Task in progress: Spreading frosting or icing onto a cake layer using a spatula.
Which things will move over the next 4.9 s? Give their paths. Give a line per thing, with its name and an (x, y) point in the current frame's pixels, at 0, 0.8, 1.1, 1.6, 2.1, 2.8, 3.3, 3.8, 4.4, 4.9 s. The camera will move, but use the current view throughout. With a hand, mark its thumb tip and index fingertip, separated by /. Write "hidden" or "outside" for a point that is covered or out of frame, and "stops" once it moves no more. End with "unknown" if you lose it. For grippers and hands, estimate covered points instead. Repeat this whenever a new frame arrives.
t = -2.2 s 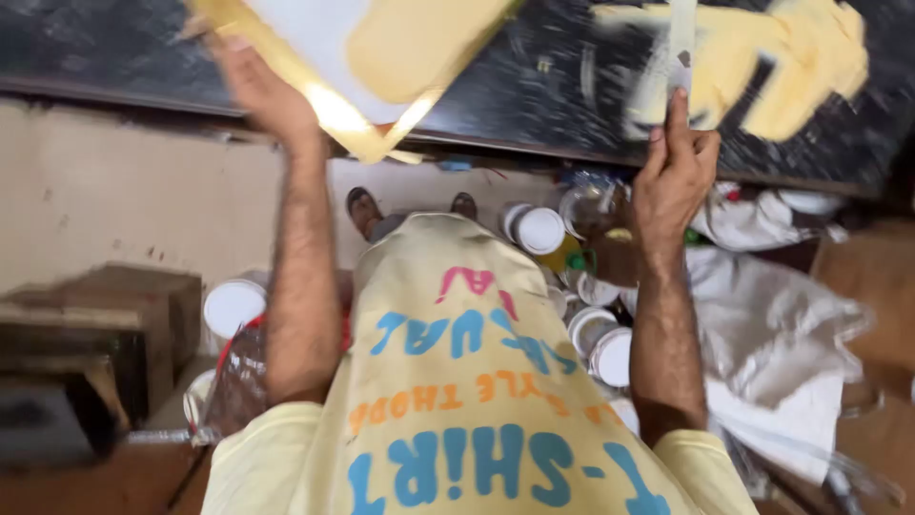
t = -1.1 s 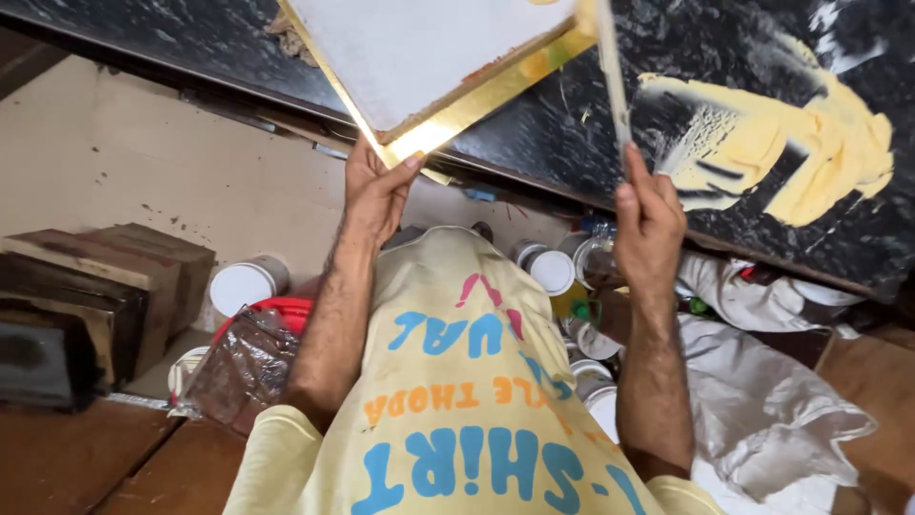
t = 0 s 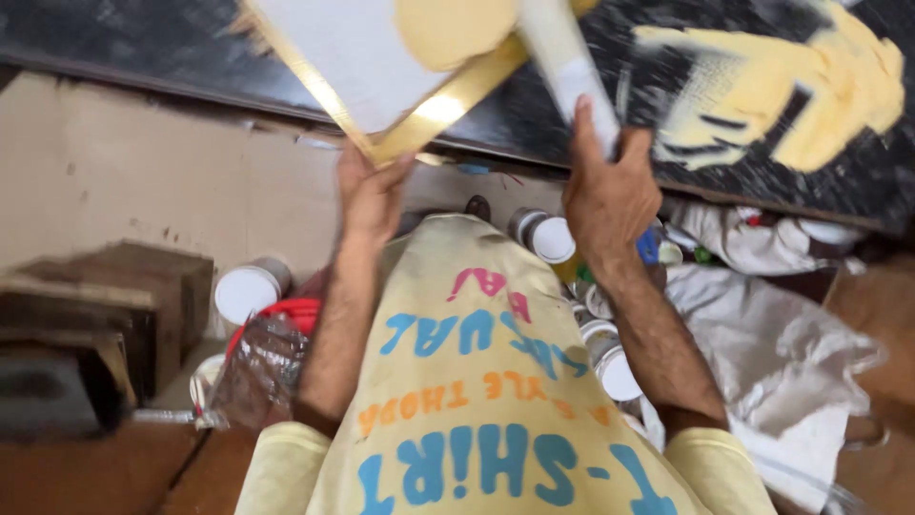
rectangular cake on gold board: (400, 50) (419, 65) (453, 56) (467, 75) (442, 90) (367, 31) (345, 37) (441, 40) (446, 55) (424, 55)
long metal spatula with blue handle: (575, 79) (657, 116) (554, 79) (505, 129) (612, 97) (786, 167) (728, 153) (560, 97) (505, 134) (596, 84)
left hand: (407, 159)/(377, 115) (399, 164)/(379, 127) (454, 153)/(428, 112) (506, 156)/(491, 119) (296, 112)/(301, 66) (301, 77)/(257, 58) (276, 86)/(239, 57) (339, 89)/(284, 54) (361, 102)/(304, 72) (391, 146)/(379, 114)
right hand: (589, 144)/(583, 97) (658, 180)/(659, 149) (572, 143)/(568, 101) (551, 194)/(534, 158) (627, 174)/(630, 136) (742, 215)/(773, 190) (716, 192)/(727, 172) (596, 174)/(596, 134) (555, 196)/(535, 159) (604, 177)/(609, 136)

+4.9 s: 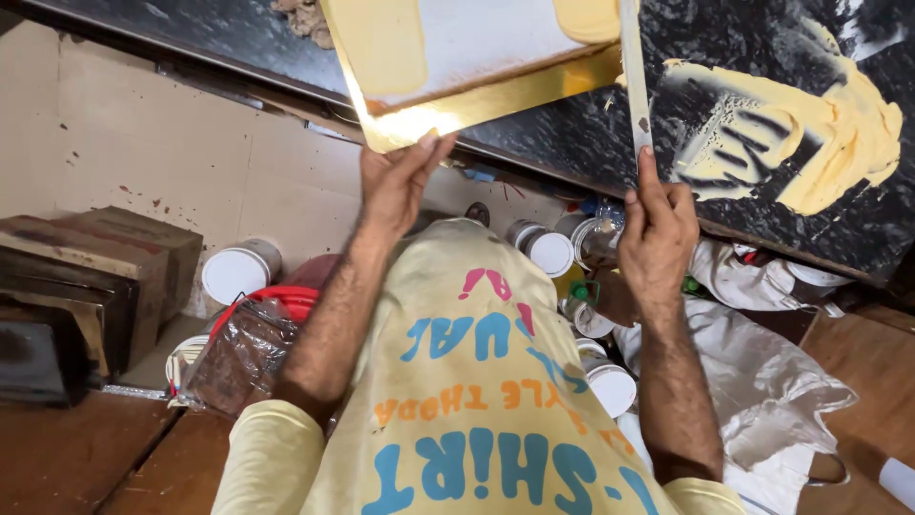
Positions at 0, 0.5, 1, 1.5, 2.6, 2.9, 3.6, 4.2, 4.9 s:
rectangular cake on gold board: (472, 50) (460, 35) outside outside outside outside outside (414, 18) (475, 45)
long metal spatula with blue handle: (638, 100) (710, 91) (816, 229) (764, 194) (735, 183) (768, 224) (728, 181) (743, 208) (655, 109)
left hand: (426, 137)/(416, 103) (439, 134)/(433, 104) (456, 157)/(442, 115) (460, 159)/(437, 114) (457, 151)/(429, 107) (453, 156)/(429, 106) (465, 157)/(454, 103) (447, 154)/(441, 105) (453, 163)/(438, 110)
right hand: (632, 192)/(644, 152) (678, 182)/(697, 127) (775, 282)/(807, 257) (709, 254)/(750, 210) (710, 250)/(742, 210) (746, 252)/(772, 229) (679, 227)/(713, 190) (743, 277)/(750, 245) (656, 194)/(672, 145)

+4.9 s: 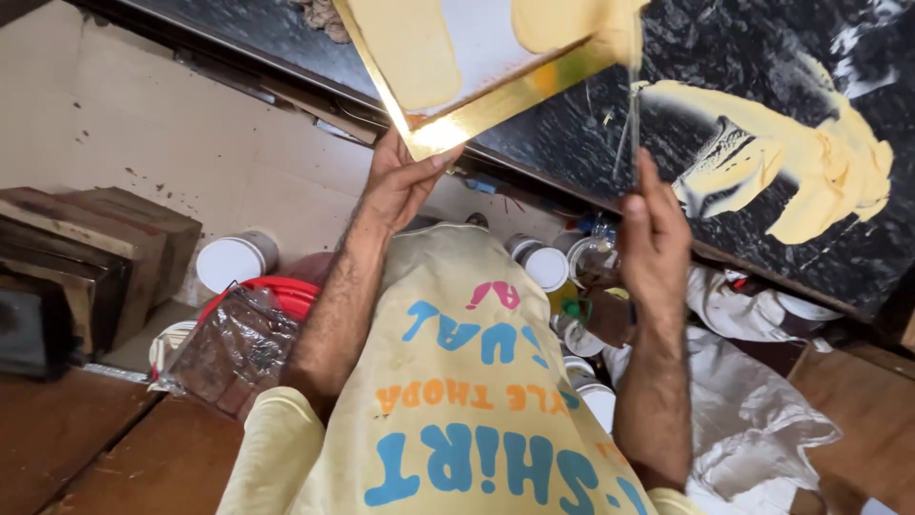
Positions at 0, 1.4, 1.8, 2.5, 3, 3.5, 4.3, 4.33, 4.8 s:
rectangular cake on gold board: (472, 50) (487, 82) (478, 77) (428, 23) (420, 49) (488, 13) (483, 40) (485, 42) (478, 51)
long metal spatula with blue handle: (635, 122) (639, 101) (632, 119) (767, 212) (657, 196) outside (662, 20) (647, 28) (618, 105)
left hand: (443, 158)/(434, 108) (453, 196)/(452, 113) (398, 166)/(408, 88) (309, 79)/(370, 49) (248, 77)/(309, 50) (306, 47)/(362, 18) (341, 120)/(427, 102) (333, 118)/(421, 98) (344, 112)/(435, 99)
right hand: (632, 202)/(649, 156) (628, 167)/(634, 133) (625, 198)/(639, 155) (744, 251)/(764, 233) (654, 232)/(649, 213) (624, 49)/(625, 3) (657, 109)/(666, 62) (647, 119)/(654, 74) (625, 193)/(622, 150)

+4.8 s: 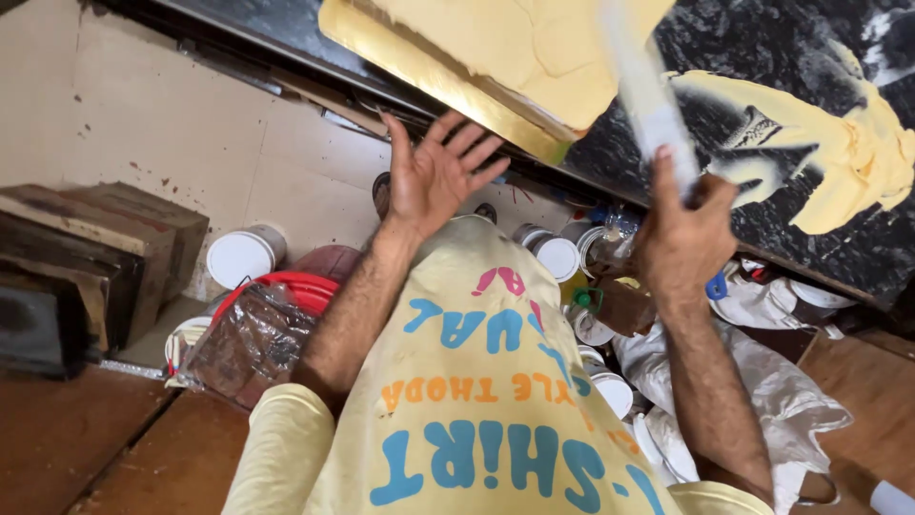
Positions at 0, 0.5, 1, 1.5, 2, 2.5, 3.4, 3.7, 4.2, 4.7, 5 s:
rectangular cake on gold board: (515, 54) (516, 58) (518, 52) (514, 42) (522, 32) (508, 28) (515, 59) (514, 53) (516, 47) (523, 35) (467, 1)
long metal spatula with blue handle: (653, 107) (625, 62) (676, 76) (551, 121) (675, 28) (638, 21) (677, 85) (558, 109) (690, 71) (436, 117) (744, 134)
left hand: (382, 118)/(466, 101) (296, 80)/(387, 47) (325, 110)/(418, 76) (381, 116)/(453, 101) (279, 57)/(384, 28) (310, 72)/(401, 39) (308, 92)/(418, 70) (350, 99)/(446, 80) (310, 86)/(414, 69) (333, 93)/(429, 79) (258, 46)/(346, 2)
right hand: (657, 195)/(657, 153) (632, 144)/(639, 99) (666, 164)/(680, 122) (590, 200)/(582, 156) (667, 109)/(682, 64) (640, 108)/(646, 57) (665, 175)/(684, 129) (594, 192)/(587, 147) (673, 156)/(695, 110) (508, 203)/(495, 156) (694, 199)/(728, 161)

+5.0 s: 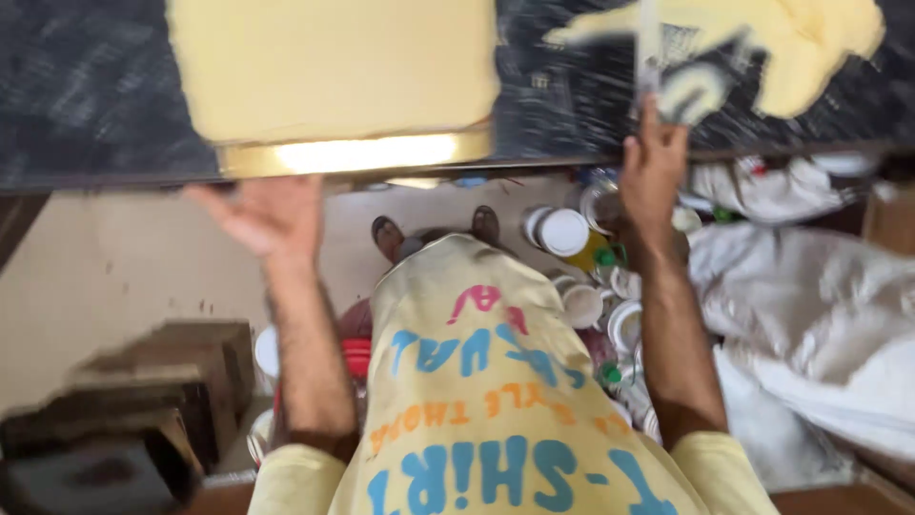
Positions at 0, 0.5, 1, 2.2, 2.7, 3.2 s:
rectangular cake on gold board: (340, 72) (393, 43) (301, 13) (298, 12) (315, 25) (310, 56)
long metal spatula with blue handle: (649, 64) (852, 109) (677, 120) (697, 117) (713, 93) (596, 102)
left hand: (182, 197)/(241, 123) (284, 154)/(297, 82) (213, 140)/(243, 111) (214, 111)/(242, 91) (229, 106)/(255, 88) (223, 110)/(245, 89)
right hand: (633, 144)/(645, 96) (844, 170)/(856, 139) (694, 195)/(684, 154) (701, 173)/(686, 134) (725, 158)/(736, 127) (599, 156)/(617, 126)

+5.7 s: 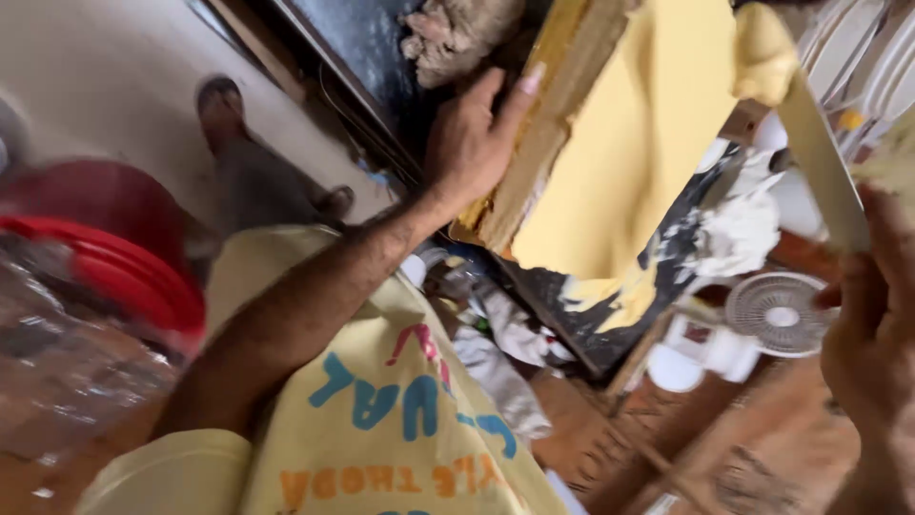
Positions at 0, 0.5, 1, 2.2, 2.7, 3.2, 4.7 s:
rectangular cake on gold board: (622, 136) (595, 81) (594, 88) hidden hidden (526, 180) (531, 87)
long metal spatula with blue handle: hidden hidden outside (565, 319) (581, 310) (586, 326) (561, 195)
left hand: (524, 87)/(493, 70) (530, 76)/(515, 107) (523, 77)/(505, 107) unknown

